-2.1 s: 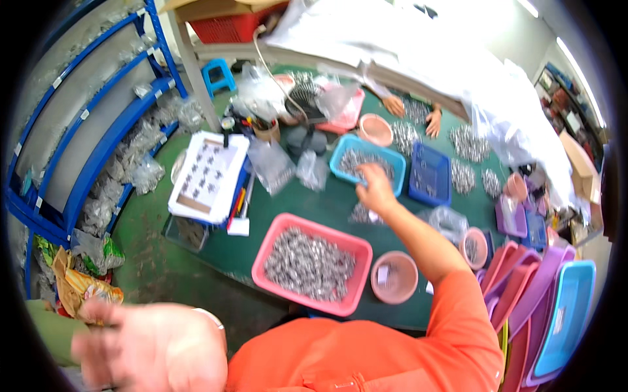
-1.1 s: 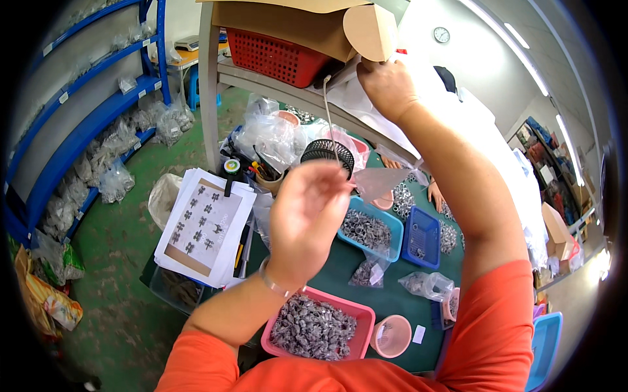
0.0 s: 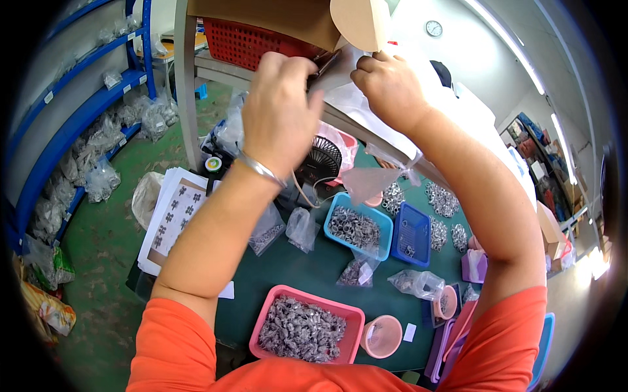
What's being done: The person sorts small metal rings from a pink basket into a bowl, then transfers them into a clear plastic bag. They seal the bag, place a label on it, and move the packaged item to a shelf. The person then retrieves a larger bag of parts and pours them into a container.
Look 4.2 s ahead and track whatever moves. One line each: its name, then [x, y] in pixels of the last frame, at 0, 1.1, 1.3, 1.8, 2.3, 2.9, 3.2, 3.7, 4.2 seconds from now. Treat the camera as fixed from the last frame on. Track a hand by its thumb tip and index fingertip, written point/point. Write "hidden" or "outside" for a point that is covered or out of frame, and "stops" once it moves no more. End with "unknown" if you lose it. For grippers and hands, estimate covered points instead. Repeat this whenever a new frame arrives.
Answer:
left hand: [325, 94]/[317, 82] [355, 91]/[362, 94] [350, 81]/[360, 83] [355, 83]/[364, 82] [360, 83]/[368, 83] [361, 80]/[370, 82] [360, 84]/[369, 87] [363, 93]/[369, 96] [356, 92]/[367, 94]

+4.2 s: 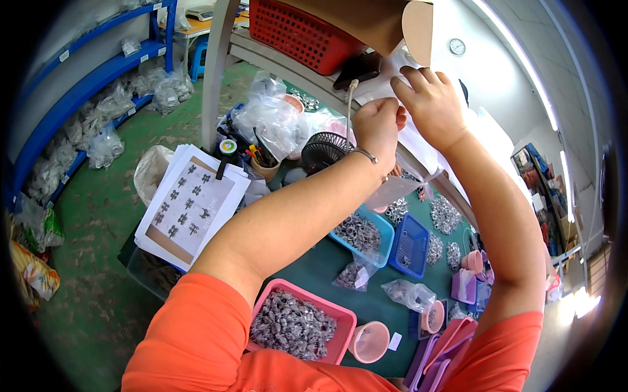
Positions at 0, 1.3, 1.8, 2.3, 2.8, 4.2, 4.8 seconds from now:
small clear zip bag: hidden hidden hidden [428, 110] [407, 80] hidden [374, 339]
left hand: [392, 100]/[402, 104] [381, 90]/[389, 93] [371, 84]/[385, 93] [374, 83]/[382, 90] [386, 88]/[388, 92] [379, 62]/[376, 66] [359, 345]/[359, 346]
right hand: [406, 101]/[400, 86] [410, 93]/[404, 84] [405, 94]/[413, 91] [455, 122]/[457, 116] [431, 95]/[431, 95] [430, 135]/[431, 134] [393, 318]/[391, 317]

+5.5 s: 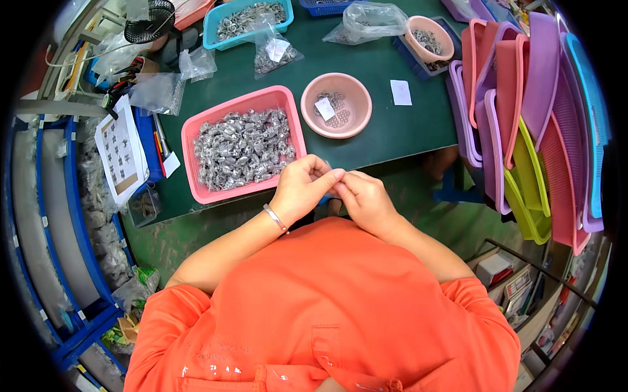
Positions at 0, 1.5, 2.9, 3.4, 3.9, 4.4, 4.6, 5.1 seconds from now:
small clear zip bag: [332, 184] [325, 163] [289, 151] [286, 151] [282, 147] [277, 131] [280, 117] [301, 85]
round pink strainer bowl: [336, 106] [336, 106] [336, 106] [336, 106] [331, 106] [323, 92] [319, 55] [288, 39]
small white paper label: [325, 109] [325, 109] [363, 107] [380, 111] [373, 112] [364, 113] stops
bunch of small metal rings: [332, 99] [332, 99] [332, 99] [332, 99] [324, 101] [316, 97] [315, 50] [280, 38]
left hand: [337, 174]/[330, 176] [330, 176]/[324, 181] [298, 162]/[283, 117] [297, 163]/[278, 118] [295, 159]/[273, 117] [292, 145]/[269, 108] [296, 129]/[271, 97] [319, 91]/[291, 71]
right hand: [336, 187]/[334, 180] [340, 166]/[341, 163] [369, 102]/[371, 100] [384, 109]/[386, 108] [360, 97]/[358, 101] [348, 98]/[351, 95] [356, 70]/[367, 50] [327, 66]/[365, 13]

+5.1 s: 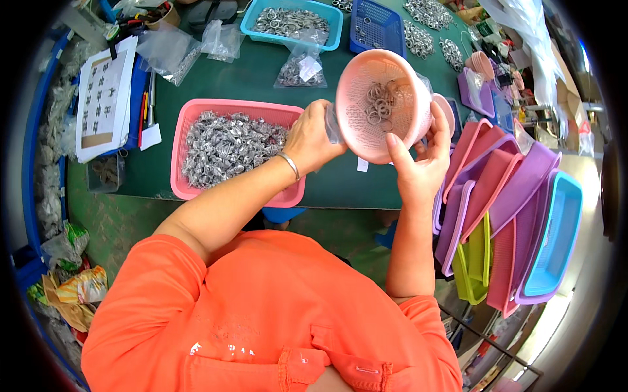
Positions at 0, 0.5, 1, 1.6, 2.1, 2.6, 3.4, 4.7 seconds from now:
small clear zip bag: [333, 123] [312, 133] [286, 144] [288, 140] [332, 132] [344, 128] [310, 126] [321, 171]
round pink strainer bowl: [383, 106] [365, 123] [357, 130] stops
bunch of small metal rings: [380, 102] [351, 128] [342, 126] [344, 135] [372, 126] [364, 135] [372, 155] [351, 161]
left hand: [347, 138]/[329, 106] [331, 153]/[308, 111] [299, 165]/[286, 120] [302, 162]/[291, 114] [340, 151]/[336, 110] [344, 142]/[348, 102] [323, 135]/[329, 122] [342, 150]/[338, 147]
right hand: [389, 137]/[433, 105] [388, 135]/[390, 126] [338, 135]/[350, 122] [348, 125]/[345, 123] [384, 106]/[376, 113] [347, 134]/[345, 139] [379, 134]/[370, 139] [366, 138]/[352, 142]

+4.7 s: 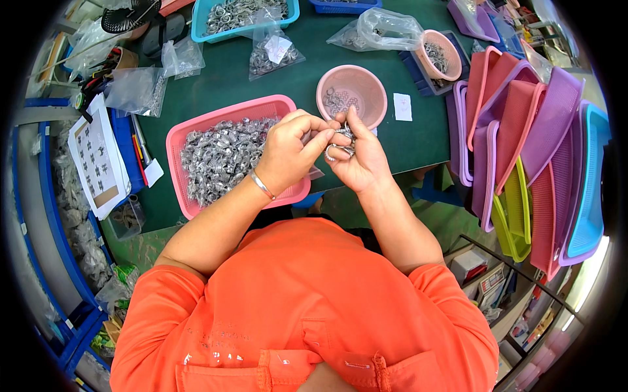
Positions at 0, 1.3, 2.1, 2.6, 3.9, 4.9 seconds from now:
small clear zip bag: [314, 162] [314, 132] [349, 151] [344, 142] [334, 99] [285, 105]
bunch of small metal rings: [342, 141] [347, 139] [366, 145] [379, 132] [350, 90] [286, 116]
left hand: [330, 132]/[325, 129] [285, 106]/[290, 95] [349, 165]/[349, 123] [346, 150]/[339, 120] [347, 109]/[324, 83] [306, 109]/[282, 93]
right hand: [357, 107]/[342, 117] [330, 136]/[326, 142] [347, 143]/[346, 151] [375, 100]/[367, 121] [366, 61]/[355, 65] [346, 115]/[344, 95]

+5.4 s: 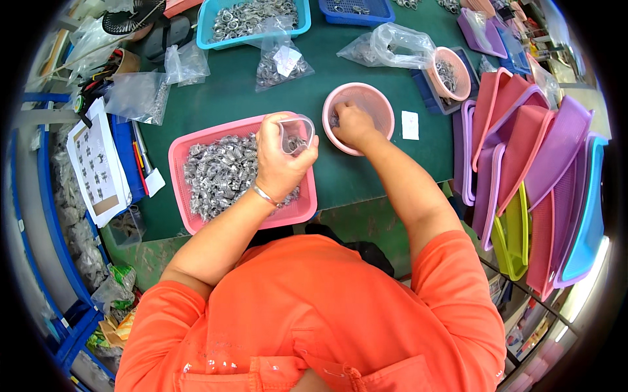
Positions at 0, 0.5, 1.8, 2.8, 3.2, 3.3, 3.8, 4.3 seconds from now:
small clear zip bag: [296, 135] [307, 133] [310, 138] [307, 139] [307, 137] [312, 136] [325, 145] [333, 164]
bunch of small metal rings: [295, 144] [302, 141] [307, 147] [303, 145] [303, 143] [310, 141] [328, 154] hidden
left hand: [314, 140]/[293, 120] [318, 141]/[300, 119] [322, 144]/[305, 127] [314, 146]/[298, 128] [314, 145]/[298, 125] [317, 146]/[302, 126] [338, 150]/[322, 126] [330, 175]/[336, 161]
right hand: [339, 127]/[339, 114] [351, 120]/[350, 114] [350, 131]/[351, 126] [343, 129]/[344, 122] [333, 127]/[331, 112] [326, 136]/[321, 120] [377, 144]/[388, 142] [374, 153]/[382, 148]

